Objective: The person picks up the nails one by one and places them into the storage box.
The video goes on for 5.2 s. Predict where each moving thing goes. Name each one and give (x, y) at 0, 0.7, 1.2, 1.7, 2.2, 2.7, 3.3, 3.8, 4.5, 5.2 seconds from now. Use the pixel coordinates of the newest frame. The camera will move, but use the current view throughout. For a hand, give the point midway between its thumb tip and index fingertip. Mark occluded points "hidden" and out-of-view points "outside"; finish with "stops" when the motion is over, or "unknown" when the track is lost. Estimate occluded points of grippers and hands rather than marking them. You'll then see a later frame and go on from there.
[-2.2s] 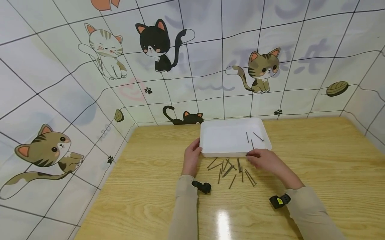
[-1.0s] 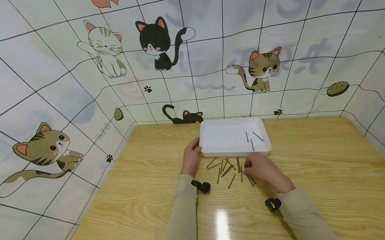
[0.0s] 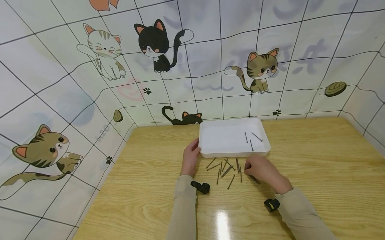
dark metal nail: (253, 178) hidden hidden hidden (251, 176) (252, 171) (252, 163) (254, 154) (253, 144) (247, 145)
right hand: (248, 171) (249, 173) (251, 174) (252, 173) (248, 166) (248, 162) (252, 154) (255, 147) (256, 136) (248, 142)

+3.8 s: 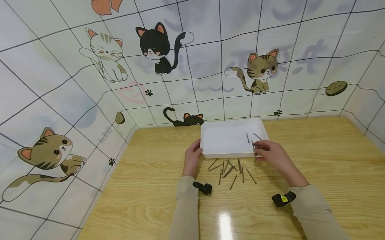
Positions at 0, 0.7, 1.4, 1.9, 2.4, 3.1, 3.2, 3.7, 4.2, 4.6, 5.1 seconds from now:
dark metal nail: (255, 154) (254, 144) (248, 145) stops
right hand: (256, 147) (257, 137) (250, 142) (250, 143) (251, 144) (250, 144) (250, 144) (250, 145) (250, 144) (249, 142) (248, 141)

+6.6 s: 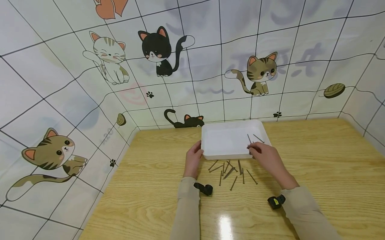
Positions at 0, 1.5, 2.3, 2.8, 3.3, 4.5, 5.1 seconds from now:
dark metal nail: (252, 177) (252, 177) (253, 180) (253, 178) (251, 177) (250, 159) (246, 145)
right hand: (251, 149) (249, 167) (250, 171) (248, 168) (247, 167) (250, 149) (248, 136)

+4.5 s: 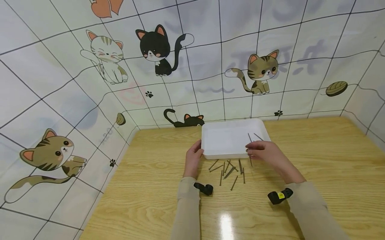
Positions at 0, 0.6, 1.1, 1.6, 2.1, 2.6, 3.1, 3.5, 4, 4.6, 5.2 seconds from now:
dark metal nail: (250, 159) (246, 145) (243, 141) (247, 144) stops
right hand: (250, 149) (249, 136) (247, 133) (248, 135) (248, 137) (247, 138) (249, 137) (250, 135) (250, 134) (249, 141) (245, 152)

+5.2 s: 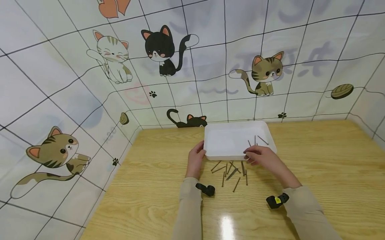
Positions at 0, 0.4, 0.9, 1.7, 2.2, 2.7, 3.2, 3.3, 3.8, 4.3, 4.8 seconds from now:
right hand: (248, 153) (247, 160) (243, 165) (242, 171) (245, 170) (249, 169) (249, 170) (249, 170) stops

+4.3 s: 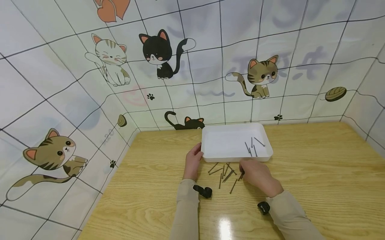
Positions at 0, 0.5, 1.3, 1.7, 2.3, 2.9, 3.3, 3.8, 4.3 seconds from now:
dark metal nail: (241, 175) (241, 175) (241, 173) (243, 172) (243, 169) (241, 165) (242, 157) (251, 144) (251, 140)
right hand: (245, 176) (245, 174) (247, 174) (248, 172) (243, 168) (240, 160) (245, 149) (257, 136) (254, 128)

